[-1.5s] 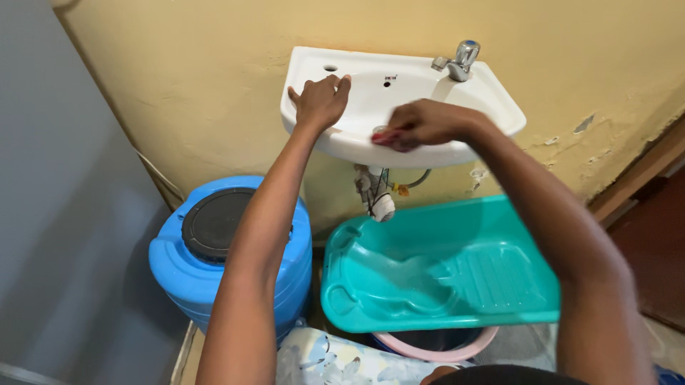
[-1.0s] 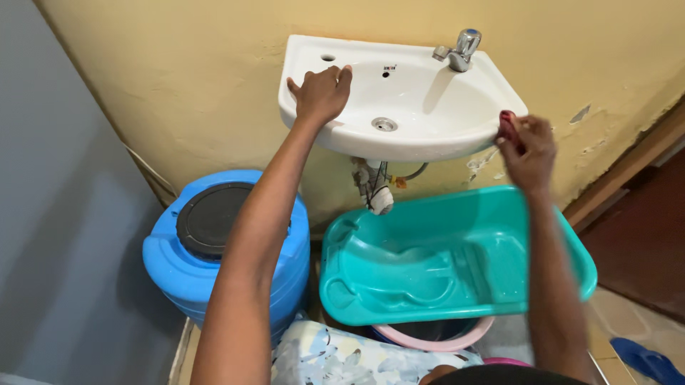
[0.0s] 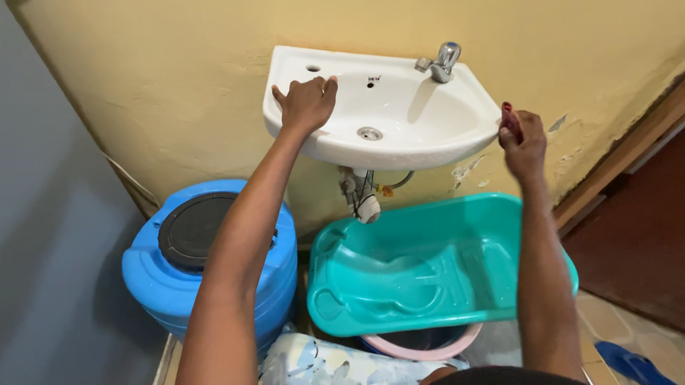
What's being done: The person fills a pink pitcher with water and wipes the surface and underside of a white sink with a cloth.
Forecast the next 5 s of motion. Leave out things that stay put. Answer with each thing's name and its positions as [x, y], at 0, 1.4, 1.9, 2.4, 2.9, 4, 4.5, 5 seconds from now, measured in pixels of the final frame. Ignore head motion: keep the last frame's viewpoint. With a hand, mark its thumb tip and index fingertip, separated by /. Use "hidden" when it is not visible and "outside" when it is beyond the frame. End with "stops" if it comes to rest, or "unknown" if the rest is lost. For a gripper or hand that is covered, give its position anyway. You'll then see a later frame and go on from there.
small red cloth: [510, 120] [475, 129] [473, 101] [459, 111] [486, 100] [381, 135] [411, 141] [423, 140]
right hand: [506, 129]/[514, 111] [477, 130]/[480, 133] [479, 105]/[474, 100] [463, 116]/[457, 113] [485, 107]/[482, 105] [384, 135]/[385, 139] [425, 148]/[407, 140] [437, 146]/[430, 146]

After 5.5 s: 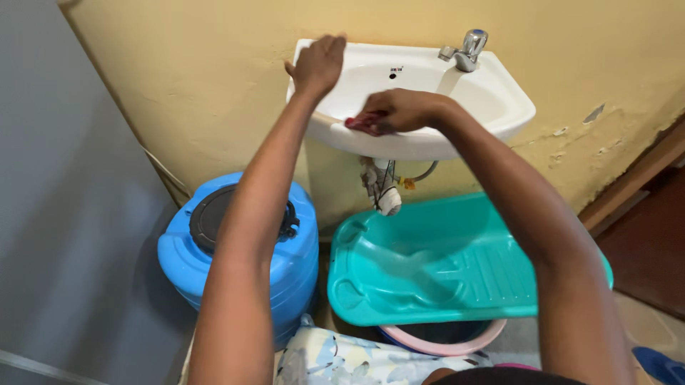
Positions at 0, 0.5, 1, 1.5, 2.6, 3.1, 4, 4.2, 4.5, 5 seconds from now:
small red cloth: [363, 123] [315, 80] [333, 103] [357, 133] [447, 129] [366, 123] [508, 88] [494, 76] [510, 84] [528, 90]
left hand: [341, 35]/[337, 57] [313, 8]/[312, 31] [317, 6]/[316, 30] [341, 41]/[337, 54] [353, 75]/[342, 87] [356, 76]/[343, 90] [362, 78]/[343, 89] stops
right hand: [374, 132]/[361, 124] [310, 81]/[310, 80] [288, 96]/[286, 85] [367, 132]/[348, 133] [454, 128]/[440, 130] [379, 127]/[364, 127] [505, 93]/[517, 88] [496, 81]/[501, 70] [514, 88]/[515, 86] [528, 93]/[531, 93]

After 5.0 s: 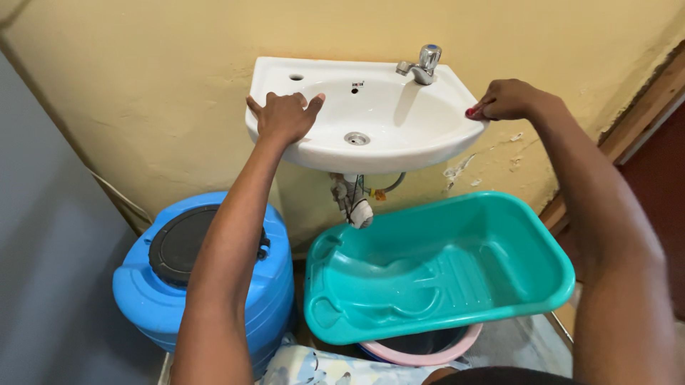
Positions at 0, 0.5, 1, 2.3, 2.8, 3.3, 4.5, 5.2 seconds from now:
small red cloth: [474, 112] [467, 121] [450, 99] [462, 126] [368, 146] [464, 127] [477, 123] [403, 142]
right hand: [474, 116]/[477, 115] [464, 115]/[484, 122] [450, 102]/[465, 108] [476, 127]/[462, 129] [383, 149]/[374, 148] [457, 132]/[483, 133] [473, 127]/[501, 125] [395, 144]/[396, 148]

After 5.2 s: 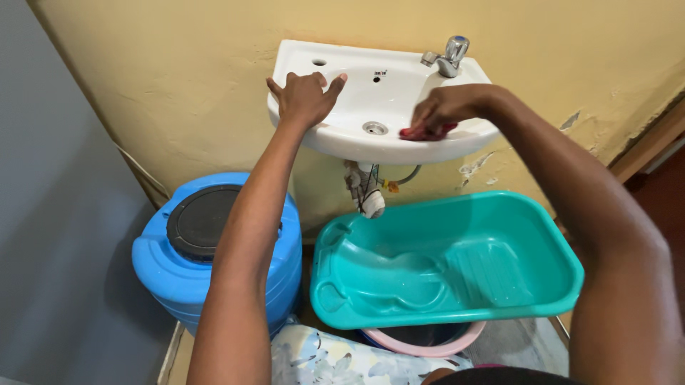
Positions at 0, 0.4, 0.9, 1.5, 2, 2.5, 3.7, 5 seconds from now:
small red cloth: [422, 133] [455, 130] [341, 126] [348, 130] [413, 138] [514, 110] [486, 161] [438, 139]
left hand: [344, 78]/[323, 91] [344, 71]/[324, 78] [337, 63]/[323, 73] [338, 66]/[324, 73] [346, 84]/[324, 92] [355, 90]/[332, 98] [353, 93]/[328, 101] [354, 96]/[328, 102]
right hand: [414, 135]/[414, 138] [461, 128]/[445, 134] [346, 127]/[329, 128] [353, 132]/[349, 136] [422, 138]/[411, 140] [505, 122]/[504, 115] [472, 169]/[493, 156] [445, 168]/[444, 140]

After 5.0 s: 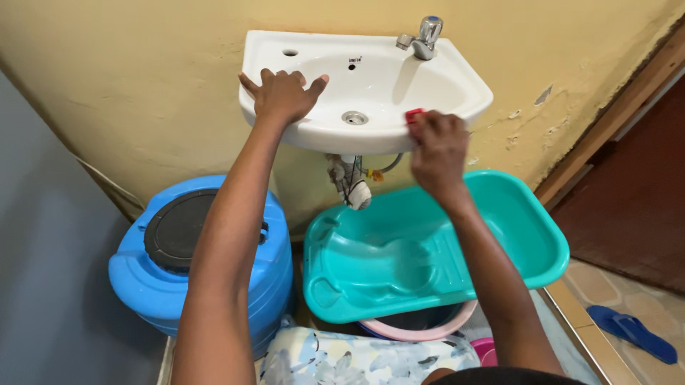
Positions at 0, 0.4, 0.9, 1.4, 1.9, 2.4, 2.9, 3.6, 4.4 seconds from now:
small red cloth: [414, 118] [414, 121] [462, 108] [331, 117] [306, 106] [251, 69] [254, 61] [258, 51] [271, 30]
left hand: [325, 79]/[299, 87] [327, 79]/[301, 86] [326, 75]/[301, 83] [318, 66]/[295, 76] outside/[257, 18] outside/[238, 13] [223, 13]/[228, 13] [214, 21]/[210, 13] [233, 20]/[219, 21]
right hand: [423, 147]/[420, 118] [426, 134]/[415, 120] [476, 109]/[465, 110] [342, 118]/[329, 114] [320, 117]/[303, 110] [253, 76]/[256, 75] [245, 84]/[254, 77] [261, 62]/[260, 57] [284, 41]/[278, 36]

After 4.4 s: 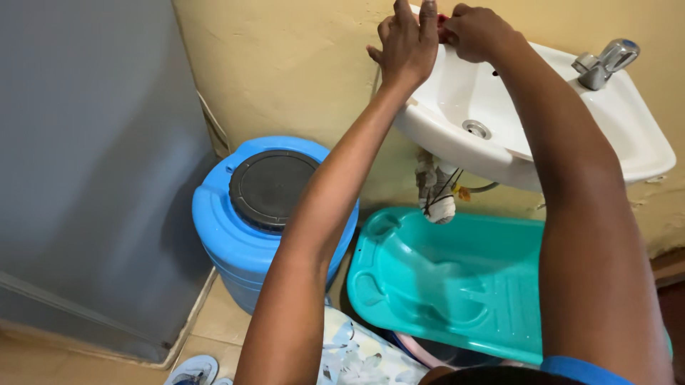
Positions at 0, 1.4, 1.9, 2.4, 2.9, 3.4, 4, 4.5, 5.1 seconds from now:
small red cloth: [443, 26] [442, 52] [428, 96] [429, 96] [479, 55] [529, 84] [596, 124] [617, 98] [625, 95]
left hand: [432, 6]/[407, 3] [439, 11]/outside [442, 8]/[410, 1] [443, 9]/[415, 11] [433, 22]/[438, 46] [436, 23]/[431, 35] [448, 15]/[413, 12] [451, 15]/[414, 4] [459, 16]/[425, 3]
right hand: [452, 41]/[446, 34] [444, 66]/[444, 68] [422, 73]/[429, 84] [422, 74]/[424, 76] [482, 59]/[484, 60] [536, 85]/[531, 78] [605, 127]/[603, 128] [616, 111]/[620, 104] [625, 109]/[638, 99]

